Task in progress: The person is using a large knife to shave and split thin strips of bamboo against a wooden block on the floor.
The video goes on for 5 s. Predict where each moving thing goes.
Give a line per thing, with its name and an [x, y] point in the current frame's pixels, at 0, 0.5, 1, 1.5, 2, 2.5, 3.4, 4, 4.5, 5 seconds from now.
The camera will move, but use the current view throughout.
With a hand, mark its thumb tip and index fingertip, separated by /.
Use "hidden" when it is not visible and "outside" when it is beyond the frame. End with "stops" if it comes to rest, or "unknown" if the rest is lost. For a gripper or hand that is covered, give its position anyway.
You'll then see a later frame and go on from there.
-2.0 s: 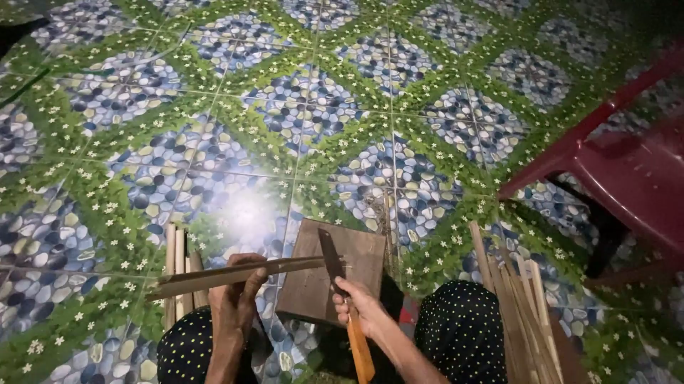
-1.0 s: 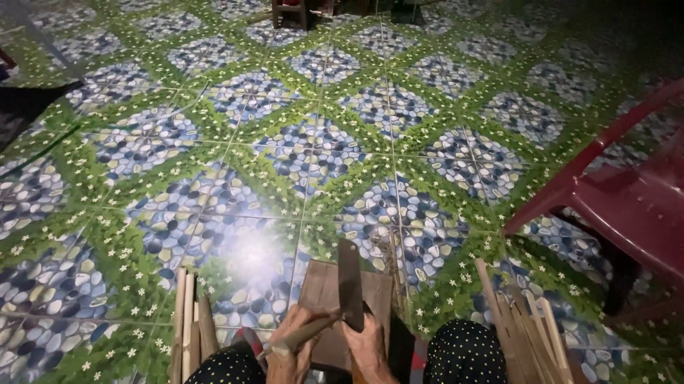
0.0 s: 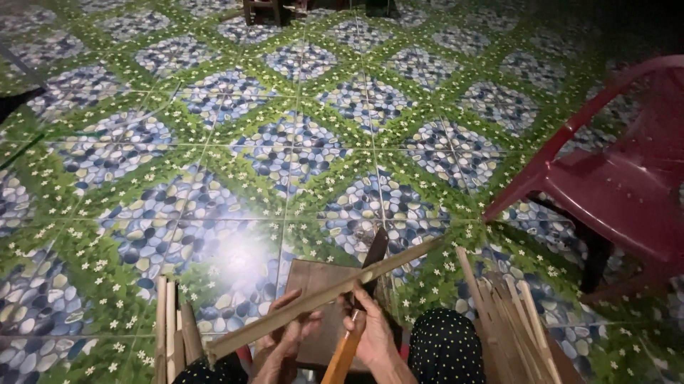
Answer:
large knife with orange handle: [359, 307] [345, 323] [364, 342] [354, 341] [326, 350] [333, 355] [363, 340] [331, 348] [361, 349] [342, 354]
split bamboo piece: [331, 292] [297, 304] [262, 316] [256, 327] [260, 326] [270, 338] [265, 337] [266, 325] [257, 330] [260, 332]
left hand: [280, 319]/[295, 298] [267, 309]/[267, 300] [253, 316]/[257, 308] [255, 328]/[254, 322] [259, 325]/[259, 325] [253, 332]/[274, 335] [261, 336]/[267, 334] [264, 334]/[266, 327] [260, 327]/[260, 323] [263, 334]/[262, 330]
right hand: [356, 289]/[354, 282] [336, 307]/[328, 304] [359, 319]/[359, 312] [344, 313]/[345, 323] [315, 326]/[315, 343] [323, 330]/[323, 349] [357, 311]/[355, 323] [319, 331]/[326, 347] [350, 323]/[350, 320] [327, 327]/[330, 335]

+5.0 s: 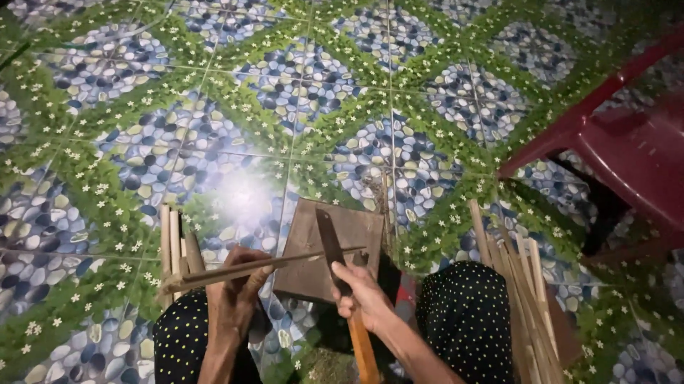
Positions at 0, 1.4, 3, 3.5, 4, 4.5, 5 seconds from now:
large knife with orange handle: [346, 291] [351, 282] hidden [362, 283] [355, 281] [364, 282] [346, 288]
split bamboo piece: [267, 265] [259, 241] [261, 197] [264, 236] [252, 248] stops
left hand: [270, 266]/[270, 263] [267, 237]/[266, 241] [242, 186]/[240, 188] [272, 236]/[274, 236] [261, 248]/[258, 243] [258, 248]/[253, 243] [260, 249]/[260, 246]
right hand: [333, 265]/[336, 273] [339, 251]/[344, 257] unknown

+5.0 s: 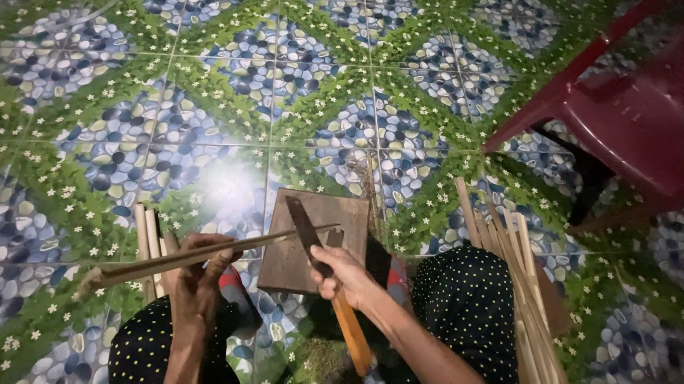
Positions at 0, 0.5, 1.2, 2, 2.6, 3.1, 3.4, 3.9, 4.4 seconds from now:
large knife with orange handle: [329, 279] [332, 278] [331, 280] [313, 285] [291, 299] [295, 289] [305, 295] [345, 277] [338, 278]
split bamboo piece: [219, 251] [222, 254] [221, 259] [227, 253] [235, 253] [234, 254] [228, 251] [218, 243] [221, 243]
left hand: [228, 249]/[229, 246] [234, 255]/[236, 250] [238, 258]/[240, 254] [240, 250]/[244, 247] [249, 248]/[248, 246] [252, 249]/[251, 249] [241, 246]/[242, 240] [231, 241]/[228, 224] [238, 241]/[234, 223]
right hand: [311, 250]/[316, 257] [318, 244]/[319, 258] [318, 247]/[316, 262] [302, 259]/[298, 275] [279, 273]/[277, 292] [284, 261]/[280, 279] [294, 270]/[285, 272] [332, 246]/[325, 249] [325, 249]/[319, 252]

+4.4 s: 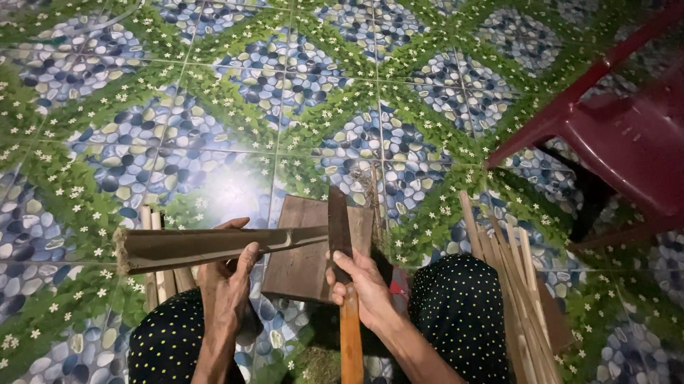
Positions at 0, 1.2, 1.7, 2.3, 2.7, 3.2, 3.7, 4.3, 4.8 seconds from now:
large knife with orange handle: [345, 284] [330, 277] [341, 272] [401, 257] [379, 251] [354, 247] [327, 247] [340, 261] [349, 280]
split bamboo piece: [235, 243] [233, 240] [246, 238] [277, 229] [269, 229] [239, 237] [224, 246] [221, 246] [211, 252]
left hand: [252, 242]/[248, 224] [255, 237]/[252, 222] [268, 234]/[266, 221] [307, 226]/[309, 212] [306, 222]/[305, 214] [284, 231]/[279, 220] [274, 233]/[271, 226] [249, 237]/[250, 229] [222, 243]/[225, 236]
right hand: [334, 254]/[328, 257] [318, 250]/[310, 251] [330, 245]/[322, 246] [398, 227]/[391, 227] [375, 224]/[368, 222] [348, 220]/[340, 222] [318, 222]/[314, 225] [331, 233]/[331, 239] [342, 252]/[342, 262]

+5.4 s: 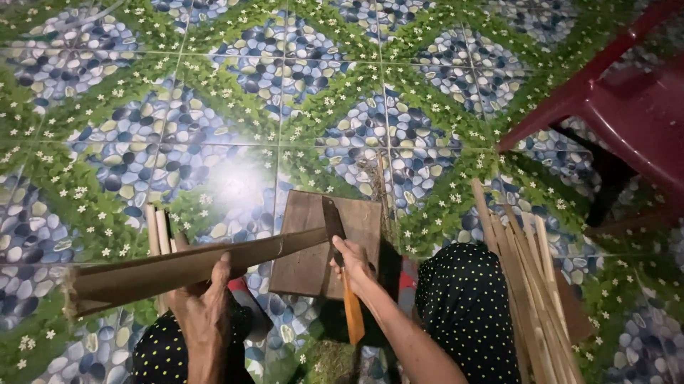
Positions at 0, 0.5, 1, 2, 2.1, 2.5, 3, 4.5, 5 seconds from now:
large knife with orange handle: [342, 268] [361, 263] [342, 279] [349, 268] [340, 272] [335, 270] [335, 274] [316, 286] [316, 284]
split bamboo piece: [208, 262] [243, 253] [221, 257] [237, 244] [237, 247] [238, 251] [244, 250] [249, 254] [248, 258]
left hand: [209, 255]/[182, 237] [253, 248]/[240, 237] [195, 261]/[214, 252] [220, 249]/[244, 234] [252, 245]/[241, 241] [246, 240]/[175, 223] [257, 261]/[229, 236] [260, 251]/[256, 245] [259, 253]/[253, 245]
right hand: [334, 238]/[335, 252] [354, 235]/[351, 240] [332, 245]/[333, 251] [341, 236]/[339, 239] [329, 238]/[331, 248] [321, 236]/[326, 250] [322, 238]/[327, 249] [302, 248]/[303, 264] [301, 249]/[302, 265]

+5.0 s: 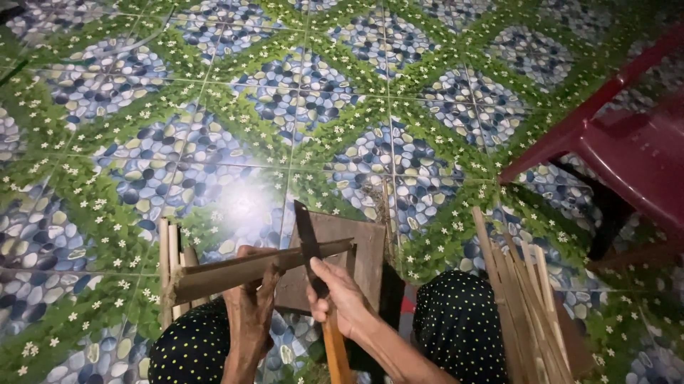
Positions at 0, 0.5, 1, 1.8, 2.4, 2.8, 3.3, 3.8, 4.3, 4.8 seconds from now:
large knife with orange handle: [322, 295] [345, 262] [353, 258] [373, 256] [359, 282] [366, 285] [367, 284] [356, 285] [352, 285] [324, 299]
split bamboo piece: [262, 265] [267, 259] [326, 216] [355, 270] [263, 266] [249, 257] [241, 257] [239, 254] [244, 257] [245, 258]
left hand: [272, 261]/[267, 253] [286, 257]/[286, 258] [301, 255]/[306, 250] [344, 326]/[364, 295] [287, 271]/[279, 267] [260, 256]/[241, 246] [239, 254]/[225, 249] [244, 249]/[227, 246] [247, 252]/[222, 249] [242, 249]/[225, 255]
right hand: [310, 262]/[310, 277] [321, 257]/[345, 236] [339, 248]/[342, 246] [365, 227]/[363, 228] [355, 249]/[357, 251] [359, 256]/[358, 265] [361, 256]/[360, 265] [344, 256]/[346, 263] [346, 256]/[346, 262] [314, 267]/[317, 277]

